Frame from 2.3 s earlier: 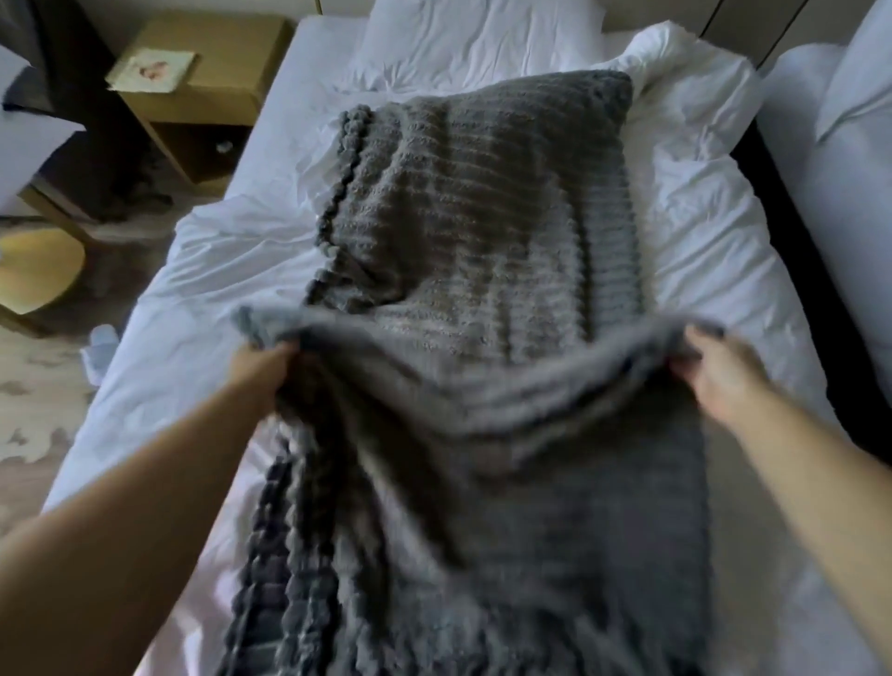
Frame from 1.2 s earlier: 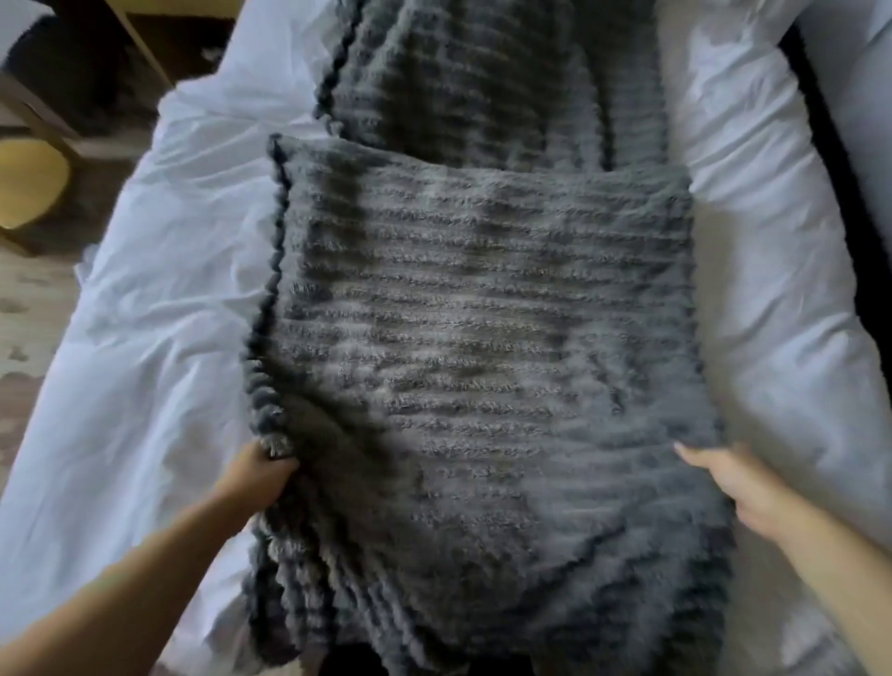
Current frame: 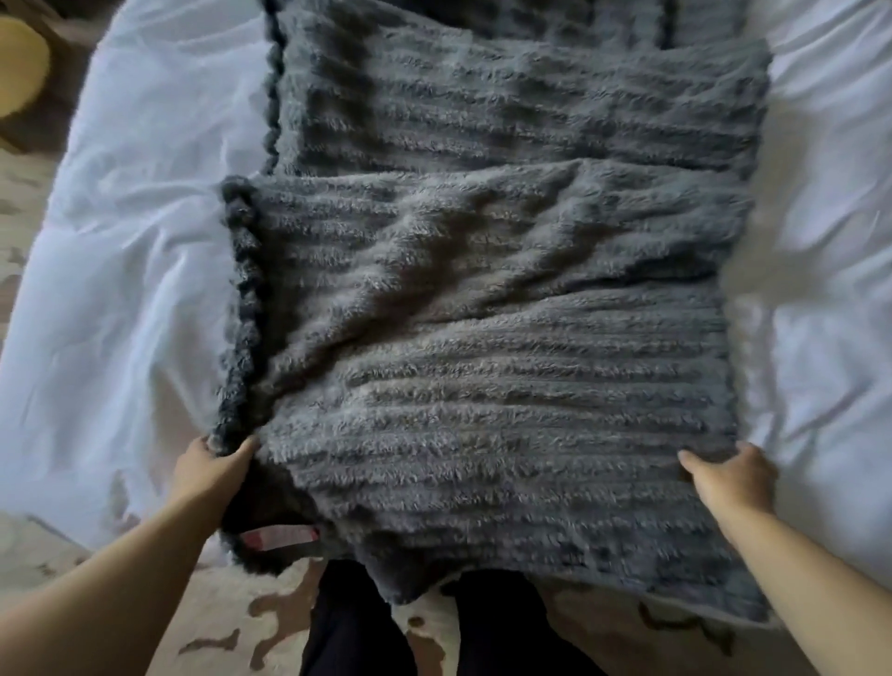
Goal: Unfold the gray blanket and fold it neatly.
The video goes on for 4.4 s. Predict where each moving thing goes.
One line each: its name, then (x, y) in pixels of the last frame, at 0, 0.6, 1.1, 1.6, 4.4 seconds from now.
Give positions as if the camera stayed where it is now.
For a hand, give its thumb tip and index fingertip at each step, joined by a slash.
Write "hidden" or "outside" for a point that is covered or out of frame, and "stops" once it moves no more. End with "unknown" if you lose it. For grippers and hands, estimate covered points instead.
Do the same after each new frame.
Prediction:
gray ribbed blanket: (495, 293) (515, 324) outside outside outside
left hand: (257, 433)/(230, 454) (215, 602)/(226, 605) outside outside outside
right hand: (680, 452)/(736, 448) (724, 593)/(745, 577) outside outside outside

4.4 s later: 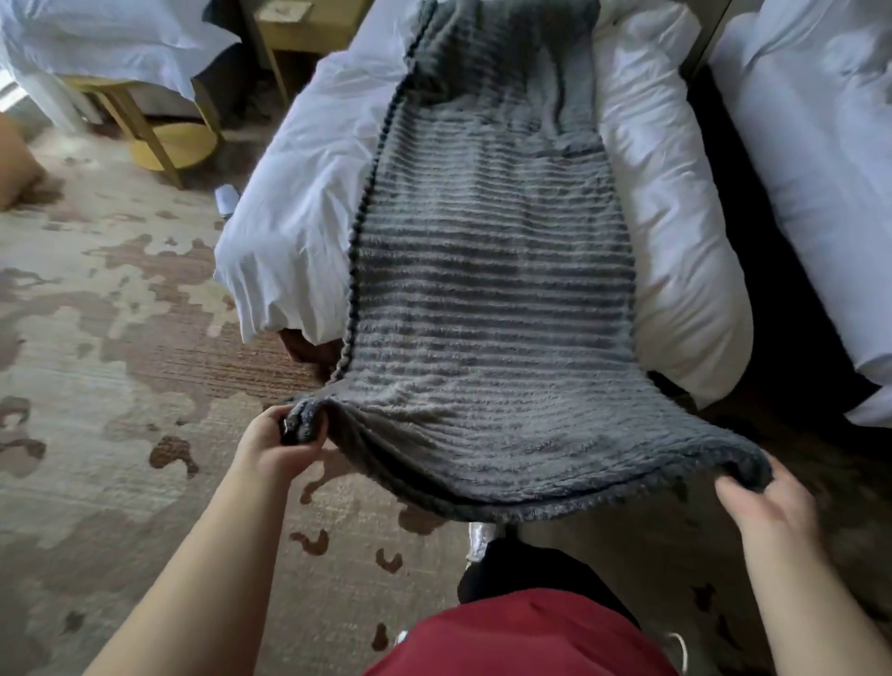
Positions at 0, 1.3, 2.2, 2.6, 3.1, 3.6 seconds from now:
gray ribbed blanket: (502, 279) (485, 168) (487, 180) (483, 191) (496, 186) (503, 222)
left hand: (304, 408)/(317, 398) (372, 240)/(341, 235) (487, 223)/(489, 219) (504, 250)/(496, 239) (506, 243)/(496, 226) (472, 287)/(470, 275)
right hand: (736, 457)/(745, 446) (480, 236)/(483, 220) (500, 248)/(510, 242) (581, 248)/(592, 245) (657, 307)/(664, 312) (563, 360)/(563, 360)

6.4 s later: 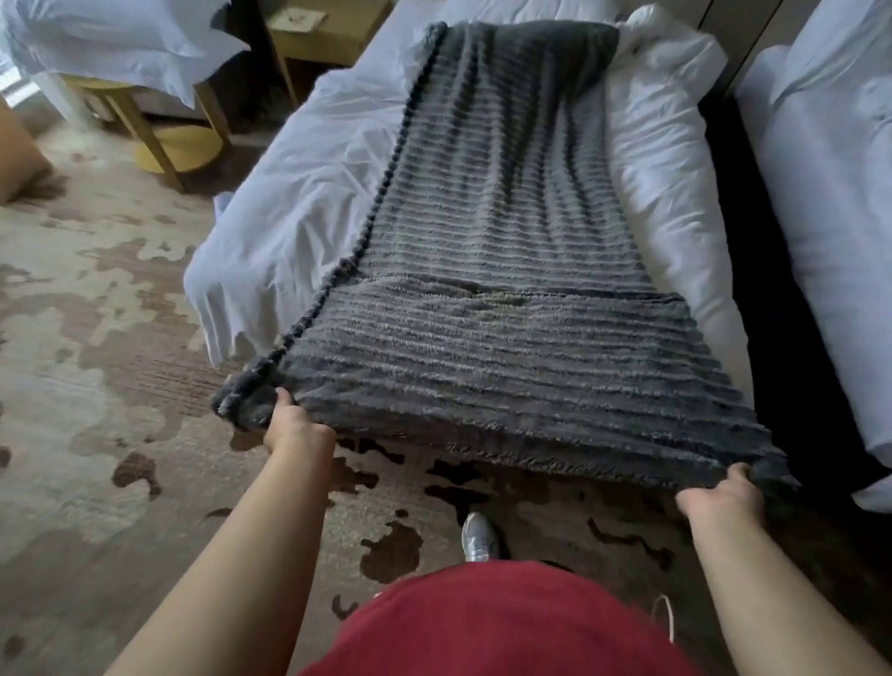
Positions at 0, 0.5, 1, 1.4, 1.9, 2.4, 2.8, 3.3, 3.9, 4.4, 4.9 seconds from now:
gray ribbed blanket: (509, 265) (449, 344) (446, 282) (477, 172) (504, 133) (505, 116) (481, 162) (481, 162) (499, 178) (516, 132) (512, 212)
left hand: (285, 373)/(304, 393) (235, 457)/(247, 473) (252, 357)/(269, 357) (315, 227)/(325, 240) (407, 226)/(408, 233) (380, 277)/(382, 287) (370, 335)/(372, 337) (371, 342)/(373, 363) (369, 278)/(384, 291) (354, 219)/(370, 214) (325, 282)/(332, 272)
right hand: (671, 467)/(688, 481) (690, 596)/(693, 624) (716, 479)/(707, 485) (698, 332)/(696, 349) (583, 255)/(590, 275) (576, 282)/(583, 290) (540, 384)/(545, 394) (563, 384)/(554, 399) (603, 330)/(579, 341) (670, 272)/(664, 268) (680, 368)/(680, 363)

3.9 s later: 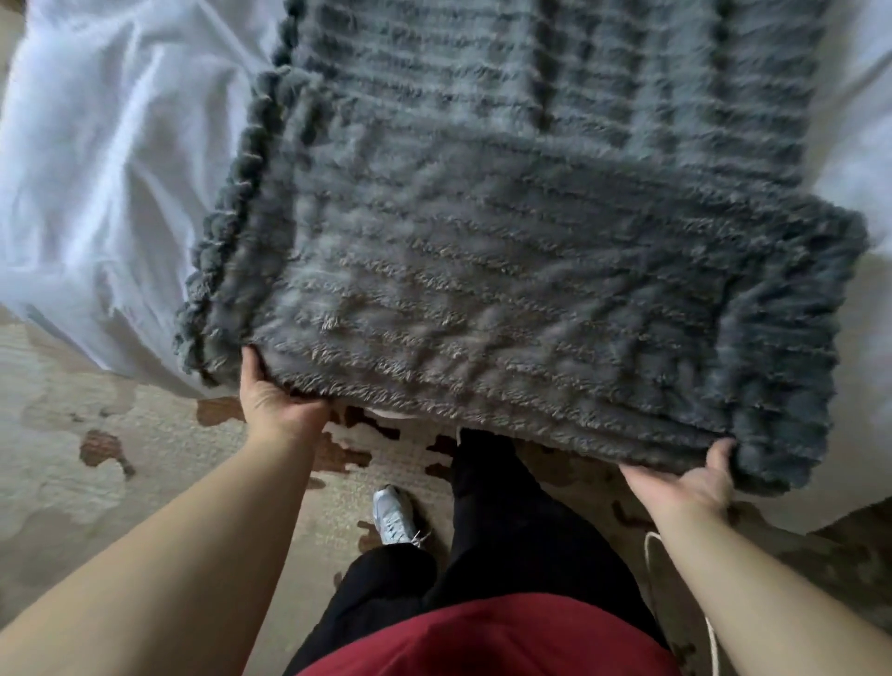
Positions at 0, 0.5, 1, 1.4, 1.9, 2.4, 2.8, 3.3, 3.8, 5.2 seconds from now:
gray ribbed blanket: (537, 216) hidden outside (559, 577) (587, 279) (560, 173) (542, 218) (563, 172) (525, 328) (553, 156)
left hand: (263, 332)/(307, 328) (86, 371)/(138, 333) (13, 638)/(43, 576) (77, 651)/(116, 584) outside/(59, 310) (290, 335)/(300, 317) (300, 346)/(334, 349) (249, 290)/(278, 286) (86, 460)/(141, 425) (288, 209)/(299, 216)
right hand: (717, 421)/(662, 410) outside outside outside outside (720, 392)/(701, 397) (701, 417)/(672, 420) (834, 407)/(808, 399) outside (775, 311)/(747, 315)

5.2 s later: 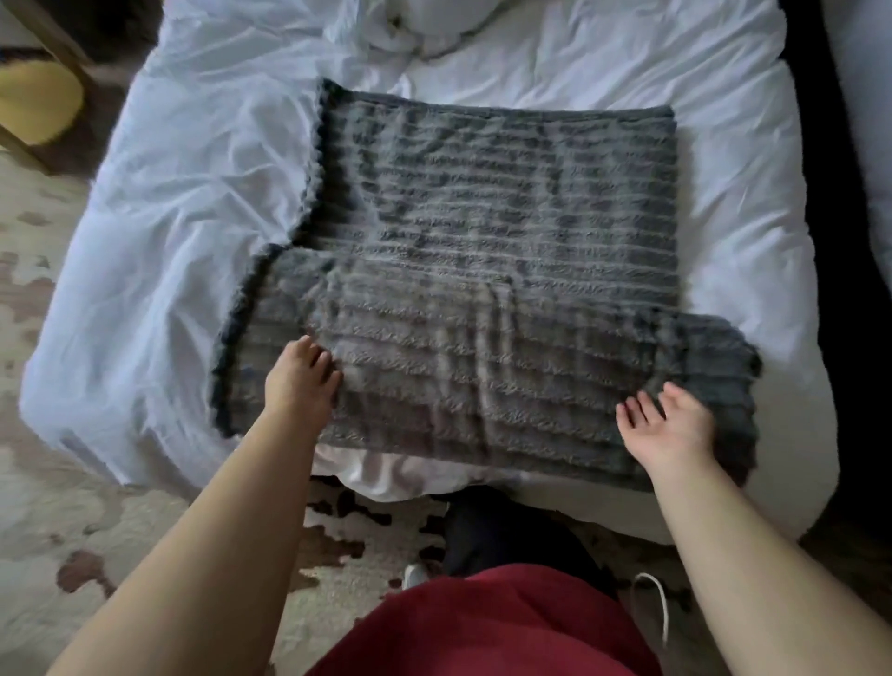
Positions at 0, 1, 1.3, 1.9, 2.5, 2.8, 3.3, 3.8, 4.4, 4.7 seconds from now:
gray ribbed blanket: (495, 293) (487, 325) (487, 325) (494, 301) (453, 524) (453, 536) (460, 426) (465, 356) (469, 375) (454, 351)
left hand: (311, 345)/(315, 345) (295, 492)/(314, 499) (290, 414)/(314, 424) (264, 355)/(290, 336) (184, 617)/(224, 570) (192, 628)/(225, 586) (261, 382)/(256, 360) (347, 332)/(341, 311) (396, 316)/(366, 302) (386, 267)/(351, 264)
right hand: (659, 387)/(648, 389) (638, 570)/(622, 567) (644, 485)/(613, 501) (705, 407)/(697, 392) (695, 651)/(685, 620) (689, 660)/(676, 631) (727, 405)/(720, 392) (568, 327)/(576, 312) (508, 311)/(528, 314) (524, 257)/(534, 259)

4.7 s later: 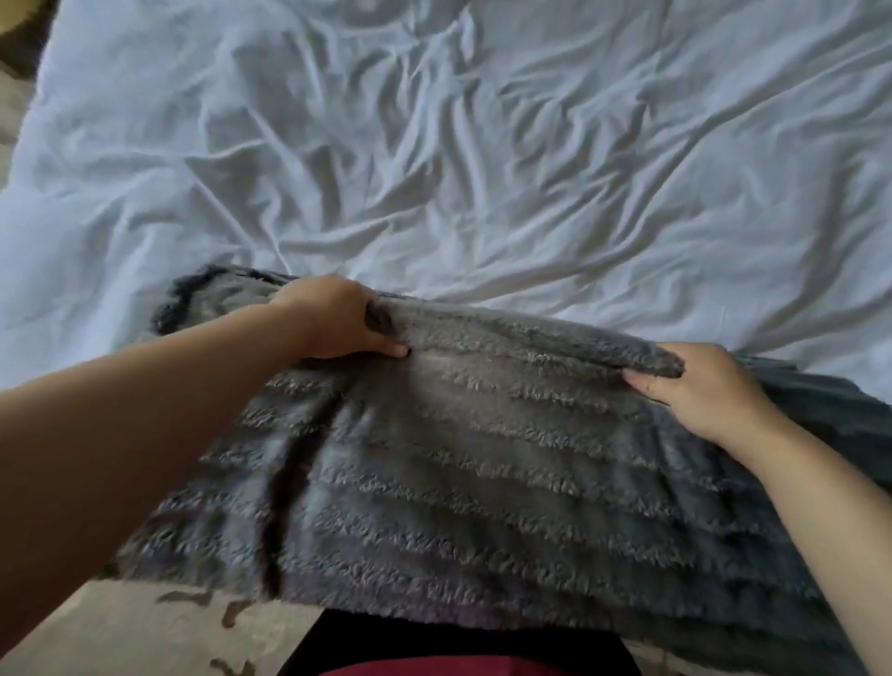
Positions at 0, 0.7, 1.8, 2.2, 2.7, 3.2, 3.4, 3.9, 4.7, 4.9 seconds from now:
gray ribbed blanket: (488, 467) (445, 461) (491, 458) (491, 458) (491, 458) (491, 458) (491, 458) (491, 458) (459, 459) (450, 452)
left hand: (408, 353)/(359, 328) (282, 315)/(268, 292) (252, 351)/(254, 304) (418, 410)/(417, 349) (620, 425)/(586, 370) (577, 397)/(553, 353) (578, 396)/(554, 354) (619, 470)/(588, 426) (651, 546)/(624, 503) (614, 543)/(603, 515)
right hand: (616, 368)/(630, 375) (450, 351)/(491, 323) (397, 400)/(421, 349) (480, 409)/(498, 358) (763, 436)/(762, 382) (706, 395)/(706, 356) (704, 398)/(704, 358) (761, 419)/(797, 366) (842, 551)/(799, 557) (774, 570)/(725, 548)

